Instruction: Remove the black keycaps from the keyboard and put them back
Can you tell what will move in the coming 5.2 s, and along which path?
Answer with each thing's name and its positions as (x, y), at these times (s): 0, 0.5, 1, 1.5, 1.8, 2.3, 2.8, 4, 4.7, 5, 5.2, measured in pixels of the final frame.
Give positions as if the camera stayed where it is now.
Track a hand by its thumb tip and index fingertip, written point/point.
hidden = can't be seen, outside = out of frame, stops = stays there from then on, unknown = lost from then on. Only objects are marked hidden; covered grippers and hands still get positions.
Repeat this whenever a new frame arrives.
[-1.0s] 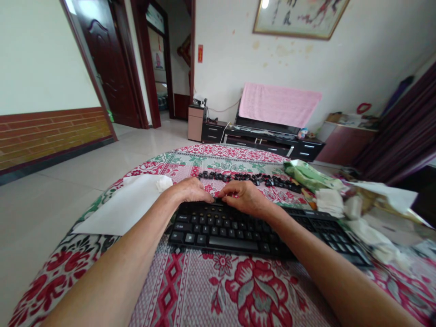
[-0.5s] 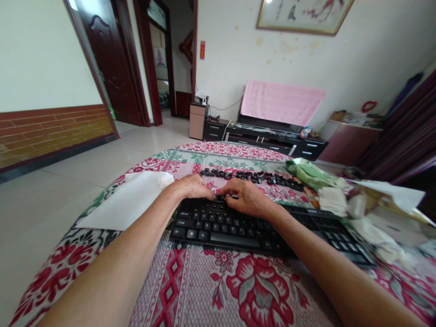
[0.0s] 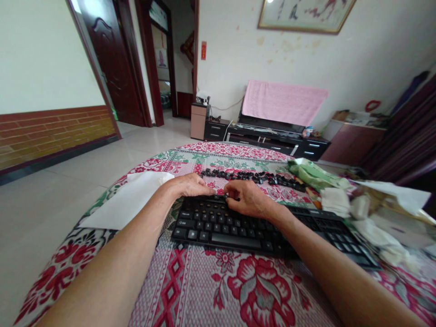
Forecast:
black keycap: hidden hidden hidden hidden hidden hidden hidden (240, 165) (237, 191) (233, 198) (233, 199)
left hand: (215, 193)/(206, 197) (214, 193)/(205, 197) (213, 193)/(205, 197) (212, 193)/(204, 197) (220, 196)/(209, 198) (222, 200)/(212, 199) stops
right hand: (232, 199)/(226, 196) (231, 203)/(226, 193) (232, 198)/(225, 197) (228, 199)/(225, 199) (227, 200)/(226, 200) (229, 202)/(226, 200) (232, 195)/(226, 194) (244, 165)/(239, 165) (244, 193)/(235, 190) (243, 201)/(232, 192) (243, 203)/(231, 196)

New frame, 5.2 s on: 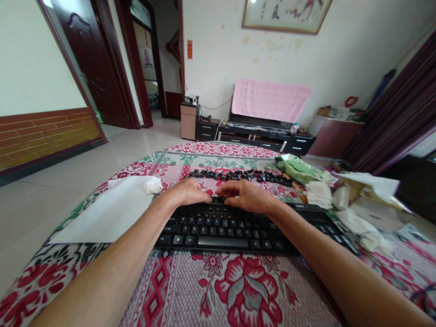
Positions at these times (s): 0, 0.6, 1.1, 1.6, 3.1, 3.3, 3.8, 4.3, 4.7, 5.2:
black keycap: hidden hidden hidden hidden hidden hidden hidden (230, 170) (237, 179) (229, 196)
left hand: (209, 200)/(200, 201) (209, 201)/(201, 202) (209, 200)/(201, 201) (218, 193)/(216, 198) (220, 199)/(217, 199) stops
right hand: (230, 202)/(217, 196) (230, 201)/(215, 195) (224, 199)/(220, 195) (225, 194)/(223, 189) (226, 201)/(224, 202) (227, 202)/(224, 204) (234, 166)/(234, 167) (231, 165)/(232, 168) (240, 177)/(235, 177) (237, 195)/(232, 198)

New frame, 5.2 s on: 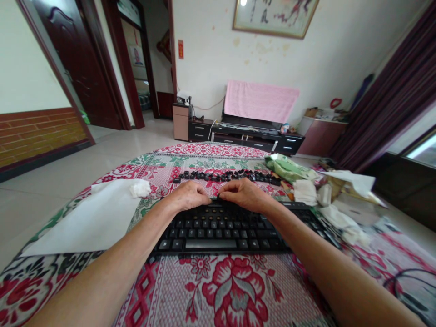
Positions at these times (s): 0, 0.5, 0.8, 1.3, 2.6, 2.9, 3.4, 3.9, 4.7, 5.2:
black keyboard: (238, 227) (238, 227) (238, 227) (238, 227) (238, 227) (238, 227) (238, 227) (232, 223) (232, 217) (232, 217)
left hand: (210, 201)/(206, 203) (210, 201)/(205, 204) (210, 202)/(205, 204) (210, 202)/(205, 204) (209, 202)/(205, 205) (210, 203)/(206, 205) (210, 202)/(209, 204) (209, 203)/(214, 203) (216, 197)/(222, 198) (216, 197)/(221, 197)
right hand: (225, 196)/(220, 199) (221, 200)/(222, 204) (221, 201)/(221, 202) (220, 201)/(220, 202) (222, 201)/(221, 202) (221, 200)/(219, 201) (221, 201)/(220, 203) (232, 198)/(227, 201) (230, 169)/(227, 169) (230, 164)/(228, 168)

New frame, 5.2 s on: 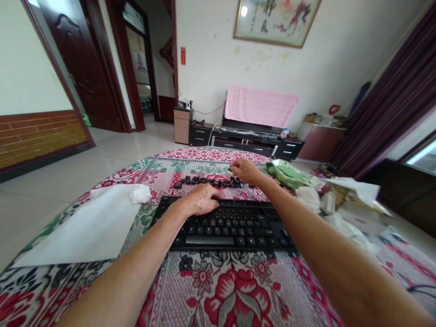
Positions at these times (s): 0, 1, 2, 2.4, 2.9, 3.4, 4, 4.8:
black keycap: (230, 170) (223, 194) (221, 187) (222, 185) (225, 197) (222, 201) hidden hidden
left hand: (218, 204)/(223, 204) (219, 203)/(225, 199) (220, 188)/(220, 189) (219, 187)/(217, 190) (216, 188)/(214, 192) (220, 195)/(217, 196) (222, 202)/(219, 200) (222, 202)/(219, 201)
right hand: (232, 170)/(230, 173) (233, 199)/(221, 191) (227, 190)/(220, 185) (225, 188)/(222, 184) (230, 197)/(223, 195) (229, 202)/(222, 202) (234, 188)/(228, 190) (233, 169)/(232, 170)

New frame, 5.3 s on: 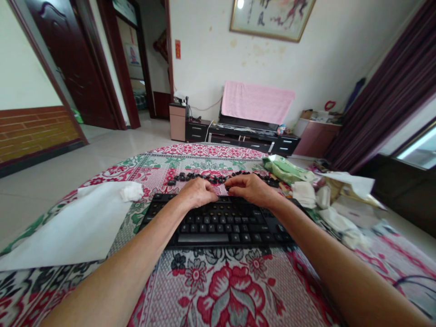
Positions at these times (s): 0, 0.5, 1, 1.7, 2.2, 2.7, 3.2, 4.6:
black keycap: (227, 188) (222, 199) stops
right hand: (232, 192)/(225, 187) (231, 201)/(224, 198) (230, 201)/(223, 199) (232, 201)/(225, 201) (234, 201)/(225, 201) (232, 202)/(225, 203) (232, 200)/(225, 202) (233, 200)/(229, 202)

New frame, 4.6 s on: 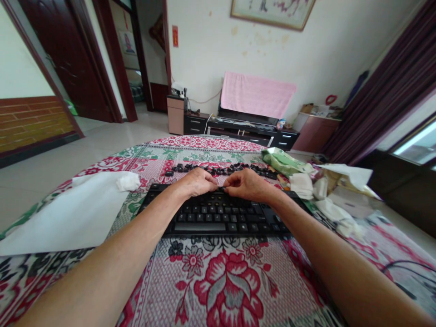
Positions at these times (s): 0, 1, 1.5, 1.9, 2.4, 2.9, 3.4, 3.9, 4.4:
left hand: (218, 188)/(218, 187) (217, 188)/(217, 189) (222, 191)/(217, 191) (221, 190)/(217, 192) (215, 197)/(212, 196) (214, 197)/(217, 196) (216, 198)/(215, 198) stops

